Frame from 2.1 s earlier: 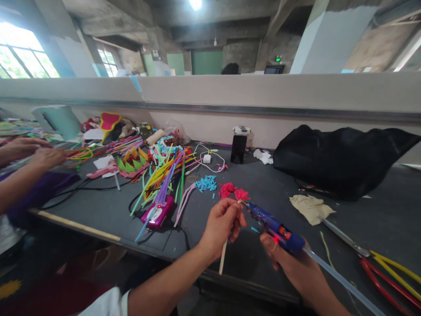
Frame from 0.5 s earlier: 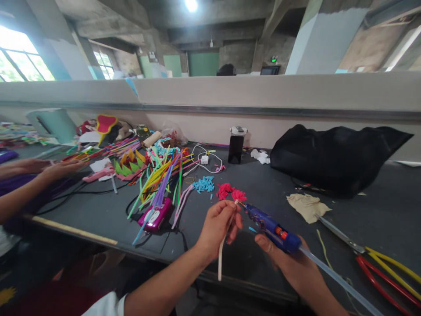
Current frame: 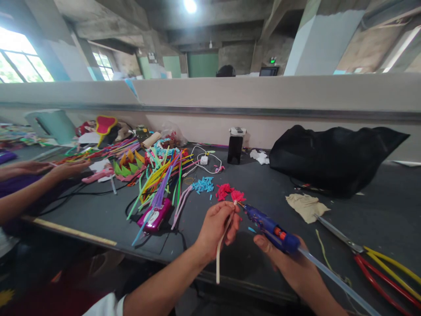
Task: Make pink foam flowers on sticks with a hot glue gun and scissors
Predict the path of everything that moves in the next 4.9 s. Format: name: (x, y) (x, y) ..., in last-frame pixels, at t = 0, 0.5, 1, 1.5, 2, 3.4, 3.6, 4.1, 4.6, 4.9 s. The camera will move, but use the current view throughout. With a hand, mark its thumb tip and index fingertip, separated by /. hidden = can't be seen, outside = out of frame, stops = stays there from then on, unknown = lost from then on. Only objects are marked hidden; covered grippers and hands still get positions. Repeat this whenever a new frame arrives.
blue hot glue gun: (272, 231) (276, 231) (275, 232) (273, 233) (268, 235) (263, 235) stops
pink flower on a stick: (230, 219) (228, 217) (229, 218) (229, 219) (220, 212) (223, 213) (226, 213) (239, 216) (242, 217) (242, 217)
small pink petal: hidden hidden hidden hidden hidden hidden hidden (258, 212) (253, 208) (249, 209)
left hand: (235, 204)/(239, 211) (234, 204)/(237, 210) (235, 204)/(238, 211) (236, 204)/(239, 212) (227, 196)/(227, 202) (228, 200)/(230, 206) (231, 200)/(232, 206) (244, 208)/(243, 215) (246, 210)/(244, 218) (246, 211)/(244, 219)
right hand: (256, 236)/(274, 254) (260, 235)/(267, 249) (259, 236)/(269, 253) (255, 237)/(274, 255) (265, 240)/(269, 236) (246, 210)/(245, 212) (262, 207)/(257, 201) (263, 210)/(260, 207) (258, 208)/(256, 208) (257, 210)/(253, 209)

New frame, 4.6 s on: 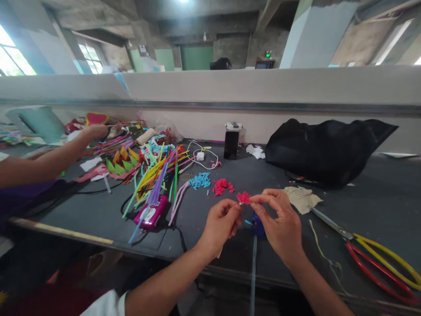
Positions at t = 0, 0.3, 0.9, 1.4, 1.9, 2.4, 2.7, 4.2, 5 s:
pink flower on a stick: (238, 211) (238, 211) (239, 211) (239, 211) (237, 208) (238, 208) (238, 208) (236, 209) (211, 197)
left hand: (243, 204)/(240, 212) (242, 205)/(241, 212) (243, 207)/(242, 214) (243, 209)/(243, 215) (240, 205)/(239, 211) (241, 206)/(240, 211) (241, 207)/(241, 213) (238, 202)/(241, 209) (215, 185)/(217, 193)
right hand: (254, 202)/(252, 201) (252, 203)/(249, 202) (251, 203)/(247, 202) (251, 204)/(248, 204) (257, 203)/(254, 195) (251, 206)/(248, 202) (251, 206)/(249, 205) (258, 207)/(256, 206) (230, 186)/(233, 184)

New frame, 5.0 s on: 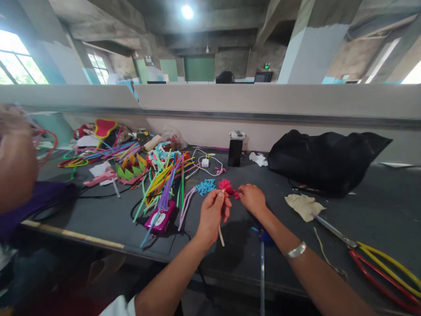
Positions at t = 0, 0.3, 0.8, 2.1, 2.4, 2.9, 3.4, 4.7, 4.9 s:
pink flower on a stick: (222, 202) (221, 202) (227, 203) (229, 207) (234, 209) (236, 211) (238, 210) (241, 208) (241, 208)
small pink petal: hidden hidden (238, 200) hidden (240, 202) (243, 204) (247, 203) (246, 206) hidden
left hand: (225, 191)/(226, 198) (226, 192)/(227, 198) (233, 196)/(233, 201) (238, 199)/(236, 202) (241, 200)/(240, 203) (242, 202)/(241, 206) (241, 202)/(242, 209) (244, 205)/(243, 210) (245, 206)/(244, 210)
right hand: (236, 192)/(239, 190) (233, 194)/(236, 192) (242, 200)/(238, 200) (245, 207)/(242, 198) (243, 205)/(239, 200) (246, 206)/(242, 206) (252, 204)/(250, 206) (252, 209)/(249, 209) (252, 208)/(250, 209)

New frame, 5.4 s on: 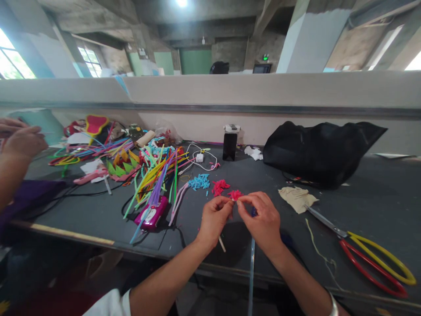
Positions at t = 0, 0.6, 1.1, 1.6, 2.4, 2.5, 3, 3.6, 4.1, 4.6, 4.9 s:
pink flower on a stick: (232, 204) (232, 204) (233, 204) (233, 203) (224, 202) (224, 203) (216, 201) (218, 202) (228, 206) stops
left hand: (235, 202)/(235, 206) (235, 203)/(236, 207) (236, 205)/(237, 208) (236, 203)/(236, 208) (230, 195)/(231, 200) (230, 196)/(231, 201) (222, 192)/(220, 196) (225, 193)/(224, 198) (234, 200)/(232, 204) stops
right hand: (242, 201)/(240, 203) (243, 202)/(241, 204) (244, 202)/(243, 205) (244, 200)/(242, 198) (248, 202)/(244, 202) (244, 204)/(241, 205) (230, 204)/(226, 198) (234, 204)/(231, 205) (235, 206)/(234, 207) (240, 202)/(239, 204) (246, 201)/(245, 202)

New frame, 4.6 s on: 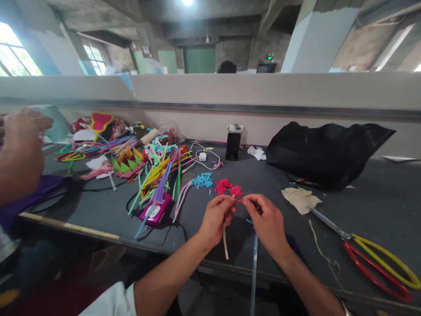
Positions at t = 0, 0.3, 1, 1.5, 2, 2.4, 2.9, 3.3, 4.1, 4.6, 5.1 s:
pink flower on a stick: (232, 205) (234, 206) (236, 204) (238, 205) (239, 206) (238, 205) (232, 210) (228, 210) (222, 206) (228, 207) (237, 207)
left hand: (237, 199)/(235, 203) (237, 201)/(237, 204) (241, 203)/(239, 208) (242, 204)/(241, 207) (242, 205)/(242, 211) (242, 205)/(241, 210) (237, 201)/(238, 205) (232, 195)/(233, 201) (227, 193)/(229, 199) (234, 197)/(234, 203) (241, 202)/(238, 208)
right hand: (245, 201)/(243, 203) (250, 200)/(249, 201) (247, 201)/(247, 201) (246, 202)/(247, 202) (247, 201)/(248, 202) (247, 201)/(247, 200) (255, 199)/(253, 196) (248, 197)/(247, 196) (240, 202)/(236, 203) (251, 205)/(246, 202) (251, 203)/(250, 204)

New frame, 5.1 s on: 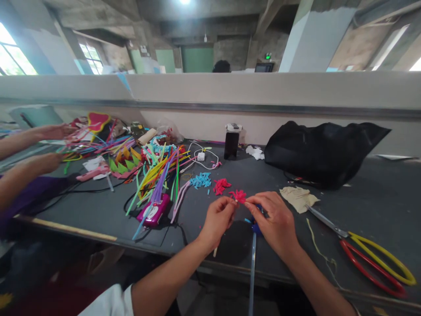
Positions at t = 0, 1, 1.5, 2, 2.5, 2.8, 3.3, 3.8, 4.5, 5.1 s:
pink flower on a stick: (235, 207) (237, 207) (236, 207) (244, 207) (251, 195) (244, 194) (246, 200) (254, 202) (259, 193) (282, 193)
left hand: (239, 202)/(236, 207) (241, 205)/(240, 210) (240, 203)/(238, 208) (252, 205)/(245, 202) (257, 196)/(253, 196) (249, 189)/(246, 189) (252, 193)/(248, 196) (255, 194)/(255, 199) (252, 193)/(251, 189) (243, 189)/(242, 203)
right hand: (249, 202)/(247, 204) (246, 203)/(246, 205) (249, 204)/(250, 199) (259, 225)/(256, 217) (246, 209)/(244, 211) (242, 203)/(240, 211) (247, 206)/(245, 215) (255, 208)/(256, 218) (261, 199)/(255, 201) (284, 196)/(278, 202)

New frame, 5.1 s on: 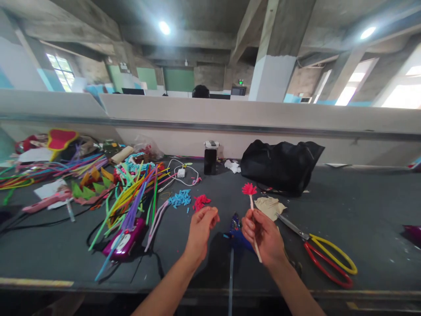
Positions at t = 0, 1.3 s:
pink flower on a stick: (252, 208) (216, 215)
right hand: (254, 211)/(249, 217) (232, 222)/(228, 215)

